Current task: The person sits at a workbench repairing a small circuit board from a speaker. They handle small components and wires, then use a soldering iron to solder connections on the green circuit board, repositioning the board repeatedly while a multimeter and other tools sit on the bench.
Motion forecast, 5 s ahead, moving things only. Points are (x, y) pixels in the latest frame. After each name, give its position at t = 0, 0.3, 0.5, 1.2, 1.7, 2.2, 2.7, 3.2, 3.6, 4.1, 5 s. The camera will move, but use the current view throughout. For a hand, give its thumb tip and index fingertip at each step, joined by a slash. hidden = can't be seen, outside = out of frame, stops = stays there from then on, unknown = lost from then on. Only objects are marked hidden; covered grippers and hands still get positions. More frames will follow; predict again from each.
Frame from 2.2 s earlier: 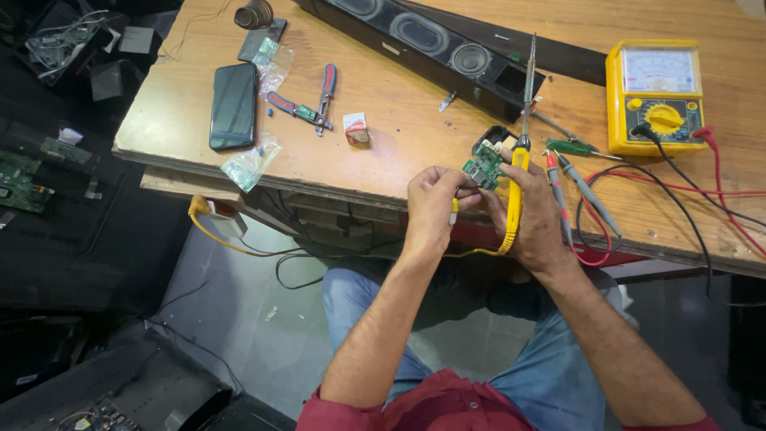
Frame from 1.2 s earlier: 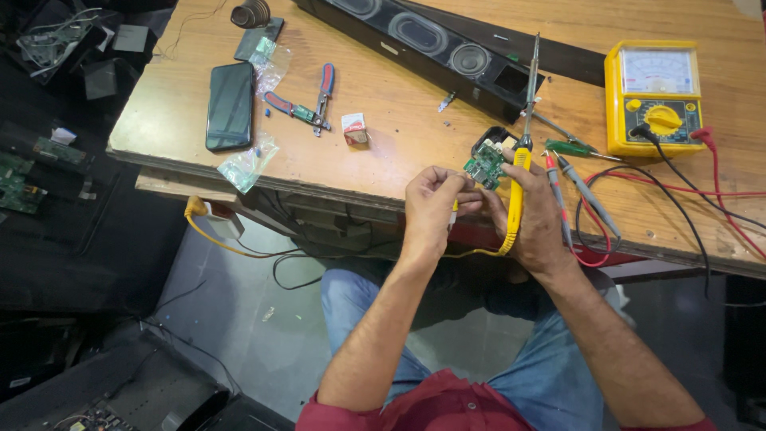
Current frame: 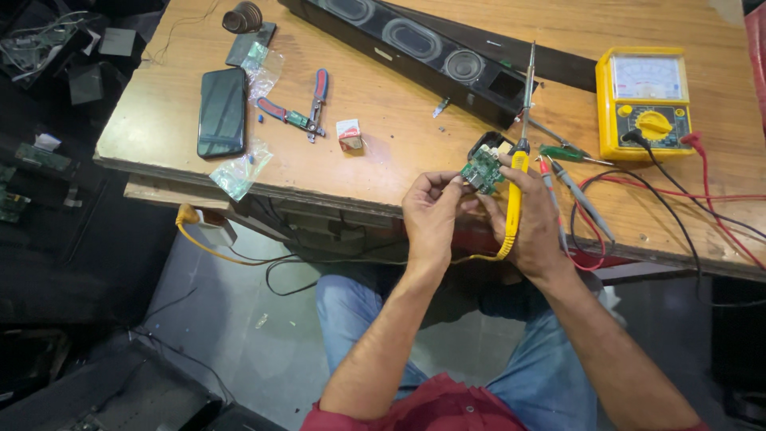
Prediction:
yellow soldering iron: (518, 170) (533, 177) (588, 207) (594, 250) (583, 243) (578, 242) (593, 248) (632, 267) (585, 333) (640, 325) (575, 214)
green circuit board with black casing: (482, 170) (487, 168) (486, 169) (489, 170) (489, 170) (489, 170) (488, 169) (499, 175) (495, 179) (481, 177) (495, 126)
small yellow and white tool: hidden hidden hidden hidden hidden hidden hidden (469, 219) (454, 206) (435, 190) hidden
left hand: (455, 177)/(457, 174) (455, 177)/(456, 174) (456, 178)/(457, 176) (461, 182)/(462, 178) (462, 183)/(464, 178) (462, 183)/(464, 178) (456, 182)/(458, 178) (470, 183)/(472, 181) (470, 184)/(470, 182) (457, 176)/(452, 171) (482, 122)/(480, 117)
right hand: (483, 199)/(504, 169) (506, 204)/(521, 172) (571, 224)/(583, 194) (607, 248)/(591, 232) (596, 237)/(577, 231) (587, 234)/(571, 230) (608, 243)/(592, 234) (659, 278)/(643, 269) (588, 339)/(588, 317) (633, 332)/(649, 313) (568, 217)/(580, 202)

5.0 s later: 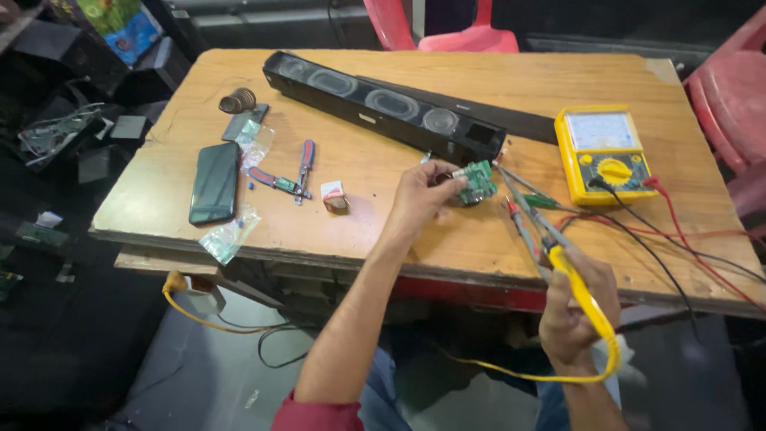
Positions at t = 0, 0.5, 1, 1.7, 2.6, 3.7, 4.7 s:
yellow soldering iron: (563, 263) (537, 296) (530, 297) (525, 301) stops
right hand: (556, 267)/(566, 251) (533, 288)/(535, 289) (529, 294)/(526, 286) (522, 300)/(520, 289) (521, 297)/(519, 286) (517, 301)/(518, 289) (515, 301)/(515, 292)

